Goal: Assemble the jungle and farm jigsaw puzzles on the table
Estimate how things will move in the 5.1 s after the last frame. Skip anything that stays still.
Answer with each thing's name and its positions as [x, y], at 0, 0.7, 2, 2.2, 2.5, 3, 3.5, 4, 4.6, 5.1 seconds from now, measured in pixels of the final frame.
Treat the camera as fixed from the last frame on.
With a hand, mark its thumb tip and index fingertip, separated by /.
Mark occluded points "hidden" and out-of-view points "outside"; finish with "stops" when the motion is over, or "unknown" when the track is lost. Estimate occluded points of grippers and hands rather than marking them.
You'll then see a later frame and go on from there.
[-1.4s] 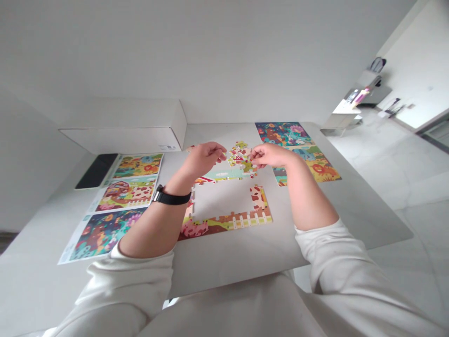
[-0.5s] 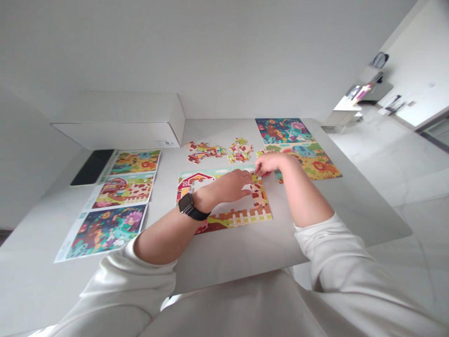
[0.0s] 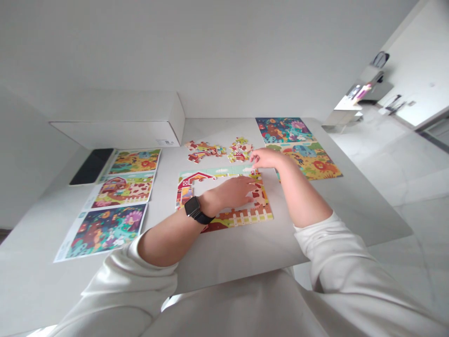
left hand: [253, 198]/[257, 190] [251, 198]/[257, 191] [247, 211]/[255, 184] [222, 180]/[221, 162] [213, 190]/[207, 172] [215, 188]/[210, 172] [218, 190]/[211, 172] [182, 163]/[191, 174] [177, 163]/[188, 183] [181, 165]/[188, 178]
right hand: [254, 169]/[250, 164] [256, 172]/[248, 165] [252, 175]/[248, 165] [251, 167]/[248, 160] [236, 185]/[238, 168] [232, 185]/[239, 168] [227, 186]/[235, 168] [265, 152]/[263, 148] [247, 158]/[245, 151] [245, 158]/[246, 153]

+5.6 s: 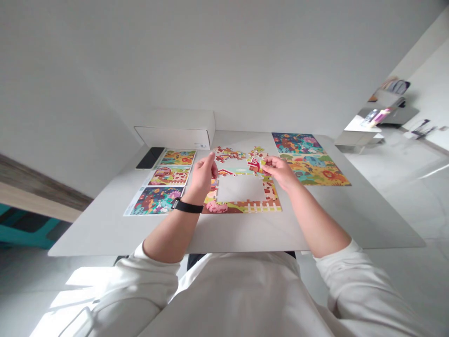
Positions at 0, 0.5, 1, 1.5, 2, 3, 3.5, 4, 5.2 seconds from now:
red barn puzzle piece: [255, 164] [246, 179] [241, 176] [243, 176] [243, 175] [222, 165] [216, 164] [230, 177] [234, 180]
left hand: [214, 154]/[213, 171] [236, 174]/[232, 176] [238, 177]/[233, 182] [235, 173]/[231, 179] [233, 171]/[229, 177] [222, 167]/[217, 165] [214, 164]/[211, 162] [226, 178]/[224, 172] [229, 183]/[232, 179]
right hand: [259, 167]/[262, 164] [250, 178]/[253, 176] [249, 177]/[251, 180] [250, 176]/[253, 181] [250, 176]/[254, 181] [251, 176]/[250, 180] [251, 177]/[251, 180] [248, 183]/[248, 176] [240, 182]/[238, 179]

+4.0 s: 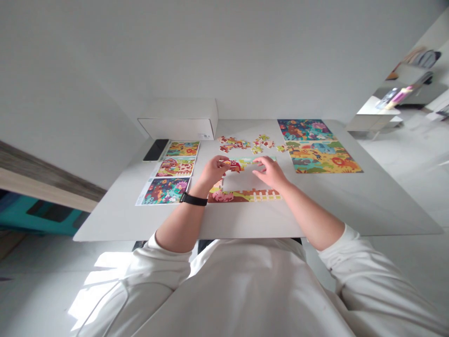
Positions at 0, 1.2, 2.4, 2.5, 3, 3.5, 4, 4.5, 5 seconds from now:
red barn puzzle piece: [234, 167] [238, 169] [242, 169] [242, 170] [244, 169] [238, 167] stops
left hand: [231, 167]/[229, 162] [234, 173]/[237, 168] [241, 179]/[242, 172] [241, 179]/[242, 172] [243, 181]/[242, 173] [237, 168]/[237, 170] [240, 163]/[234, 174] [228, 157]/[229, 160] [226, 155]/[229, 159]
right hand: [253, 172]/[252, 165] [245, 172]/[242, 168] [246, 172]/[242, 171] [246, 171]/[242, 171] [248, 171]/[245, 174] [267, 143]/[266, 151] [284, 142]/[283, 140] [257, 145]/[257, 143] [256, 148]/[258, 142]

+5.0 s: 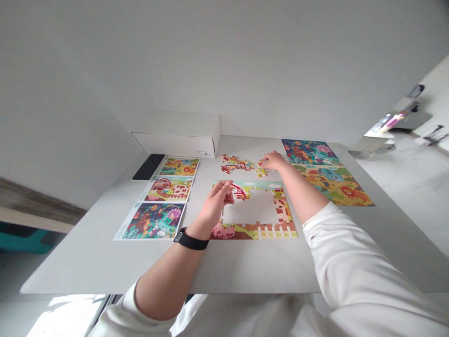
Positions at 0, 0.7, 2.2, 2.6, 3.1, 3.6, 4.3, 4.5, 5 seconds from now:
red, white and yellow puzzle piece: [262, 165] [263, 161] [269, 195] [272, 194] [275, 195] [269, 202] [263, 210] [263, 210] [264, 204]
left hand: [231, 182]/[232, 185] [235, 184]/[234, 186] [267, 196]/[260, 199] [264, 196]/[255, 198] [263, 194]/[257, 197] [266, 201]/[259, 199] [261, 207]/[257, 206] [261, 207]/[256, 207] [256, 206]/[259, 199]
right hand: [260, 168]/[262, 161] [262, 164]/[263, 159] [273, 191]/[273, 193] [278, 189]/[278, 191] [278, 190]/[280, 192] [273, 197]/[275, 199] [264, 209]/[267, 208] [264, 210]/[266, 208] [269, 202]/[269, 203]

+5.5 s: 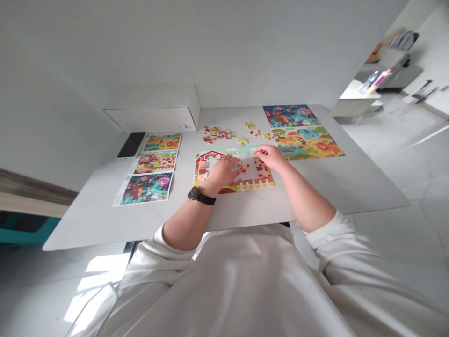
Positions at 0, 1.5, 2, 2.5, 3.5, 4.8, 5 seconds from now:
brown-spotted white puzzle piece: [255, 132] [255, 132] [255, 132] [253, 135] [245, 156] [246, 162] [249, 166]
left hand: [238, 171]/[240, 163] [209, 137]/[217, 158] [201, 138]/[212, 155] [200, 136]/[211, 154] [243, 155]/[238, 158] [243, 159]/[240, 162] [247, 163]/[243, 165]
right hand: [257, 154]/[253, 155] [262, 130]/[264, 136] [257, 128]/[256, 125] [255, 141]/[257, 138] [248, 156]/[253, 157] [249, 158]/[250, 158] [248, 163]/[249, 162]

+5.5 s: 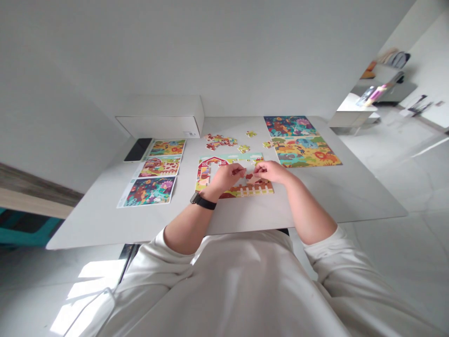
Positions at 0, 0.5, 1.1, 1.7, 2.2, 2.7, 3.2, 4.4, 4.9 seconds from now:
yellow-green puzzle piece: [268, 145] [268, 145] [268, 145] [268, 145] [268, 145] [268, 145] [268, 145] [268, 144] [259, 141]
left hand: [243, 172]/[244, 175] [245, 177]/[246, 176] [247, 184]/[252, 184] [249, 187]/[254, 187] [249, 186]/[254, 187] [247, 185]/[251, 188] [247, 186]/[252, 188] [215, 144]/[223, 156] [221, 146]/[223, 155]
right hand: [252, 177]/[255, 175] [254, 180]/[255, 177] [254, 180]/[255, 178] [258, 174]/[257, 174] [257, 178]/[258, 176] [258, 180]/[258, 176] [259, 180]/[258, 176] [268, 150]/[270, 147] [260, 141]/[263, 138]

